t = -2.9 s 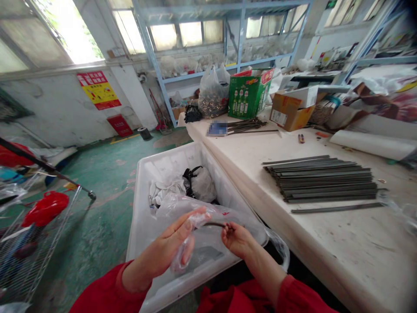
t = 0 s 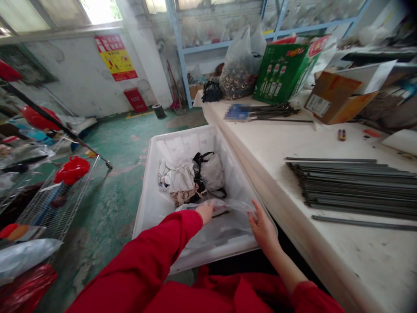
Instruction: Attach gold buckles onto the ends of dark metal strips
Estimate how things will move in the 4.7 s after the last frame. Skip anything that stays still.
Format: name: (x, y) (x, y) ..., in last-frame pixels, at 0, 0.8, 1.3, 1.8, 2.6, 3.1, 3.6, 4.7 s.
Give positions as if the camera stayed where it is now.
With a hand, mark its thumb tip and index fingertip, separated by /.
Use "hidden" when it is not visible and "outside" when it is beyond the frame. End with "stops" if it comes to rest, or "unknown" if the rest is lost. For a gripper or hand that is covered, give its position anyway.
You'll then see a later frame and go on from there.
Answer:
clear plastic bag with red print: (225, 219) (214, 215) hidden hidden hidden hidden hidden hidden
dark strip: (365, 223) (365, 223) (365, 223) (350, 234) outside outside (401, 263) outside
left hand: (216, 218)/(215, 207) (226, 239)/(222, 238) (384, 250)/(378, 242) outside unknown
right hand: (250, 214)/(252, 201) (242, 243)/(238, 229) outside outside unknown

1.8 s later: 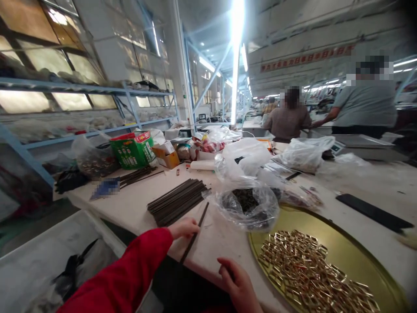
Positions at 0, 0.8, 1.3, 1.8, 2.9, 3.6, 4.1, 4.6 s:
dark strip: (194, 234) (221, 287) (249, 263) (208, 232) (219, 259) (231, 268) (237, 258) (233, 260)
small dark loop: hidden hidden hidden hidden (241, 235) (231, 251) hidden hidden
left hand: (201, 230)/(199, 232) outside (199, 259)/(200, 260) (209, 206)/(214, 204) (218, 239)/(227, 244) (228, 255)/(230, 269) (231, 245)/(235, 254) (230, 251)/(232, 256)
right hand: (222, 268)/(217, 263) (258, 276)/(258, 289) (310, 272)/(317, 279) unknown

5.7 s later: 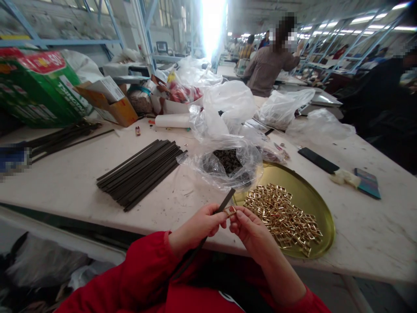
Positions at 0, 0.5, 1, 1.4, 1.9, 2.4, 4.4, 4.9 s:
dark strip: (204, 236) (203, 238) (205, 238) (202, 235) (210, 234) (205, 237) hidden (225, 204)
left hand: (229, 215)/(226, 220) (229, 218)/(225, 225) (227, 217)/(224, 224) (228, 212)/(223, 220) (226, 222)/(225, 228) (228, 212)/(225, 218) unknown
right hand: (238, 212)/(233, 211) (236, 216)/(231, 219) (232, 214)/(229, 223) (235, 215)/(228, 212) (230, 217)/(228, 208) (230, 209)/(230, 210) unknown

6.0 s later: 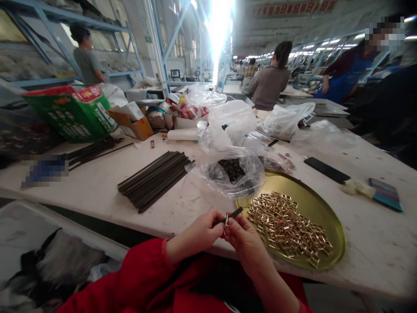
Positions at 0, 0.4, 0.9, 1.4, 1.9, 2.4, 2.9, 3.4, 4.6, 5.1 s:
dark strip: (218, 223) (212, 230) (200, 244) (204, 248) (205, 250) (205, 247) (206, 247) (206, 247) (216, 243) (215, 231)
gold buckle: (227, 223) (225, 223) (223, 229) (226, 234) (225, 233) (225, 228) (224, 232) (224, 231) hidden hidden
left hand: (223, 227)/(224, 227) (226, 228)/(226, 229) (227, 228)/(223, 231) (229, 232)/(226, 236) (228, 235)/(227, 238) (226, 233)/(225, 236) (228, 233)/(228, 241) (227, 232)/(226, 237) (207, 236)/(210, 240) (208, 226)/(210, 236)
right hand: (230, 220)/(229, 217) (228, 218)/(229, 219) (233, 219)/(229, 229) (231, 225)/(231, 232) (229, 225)/(231, 233) (226, 224)/(226, 230) (227, 224)/(229, 233) (230, 222)/(230, 233) (230, 254)/(234, 261) (227, 268)/(237, 278)

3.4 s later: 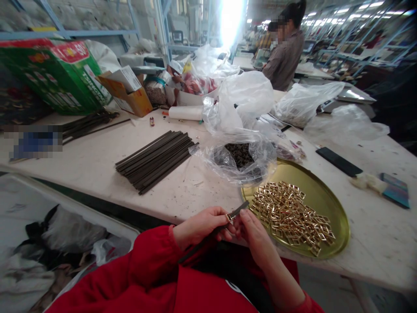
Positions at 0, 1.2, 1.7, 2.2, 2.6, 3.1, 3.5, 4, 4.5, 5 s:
dark strip: (211, 235) (221, 230) (220, 218) (206, 192) (212, 220) (213, 210) (212, 211) (212, 216) (214, 220) (213, 221)
gold buckle: (231, 219) hidden hidden hidden hidden (230, 203) (230, 207) (238, 209) (225, 216) (225, 219)
left hand: (234, 221)/(233, 226) (213, 223)/(214, 227) (213, 213)/(214, 222) (213, 193)/(212, 204) (218, 220)/(225, 224) (226, 205)/(223, 214) (228, 205)/(226, 213) (218, 216)/(219, 221) (225, 218)/(226, 222) (226, 221)/(224, 225)
right hand: (238, 211)/(236, 222) (235, 241)/(238, 249) (232, 255)/(240, 264) (238, 220)/(237, 227) (238, 208)/(237, 205) (232, 201)/(233, 192) (230, 204)/(231, 197) (239, 208)/(237, 202) (229, 212)/(224, 212) (229, 218)/(226, 218)

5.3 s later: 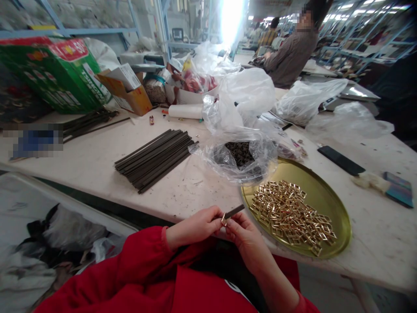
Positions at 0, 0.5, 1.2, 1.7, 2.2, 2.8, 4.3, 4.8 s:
dark strip: (214, 223) (215, 223) (216, 226) (218, 230) (225, 230) (224, 228) (227, 230) (222, 229)
gold buckle: (224, 220) (225, 222) (226, 225) (228, 230) (230, 232) (229, 229) (231, 225) (230, 223)
left hand: (223, 221)/(223, 225) (224, 223)/(223, 230) (228, 225)/(225, 235) (229, 231)/(225, 239) (227, 234)/(224, 242) (226, 232)/(225, 239) (227, 231)/(226, 235) (227, 233)/(232, 235)
right hand: (228, 219)/(227, 216) (228, 219)/(230, 223) (229, 223)/(229, 225) (232, 229)/(232, 230) (236, 234)/(235, 235) (232, 228)/(233, 231) (234, 231)/(232, 223) (232, 230)/(234, 222)

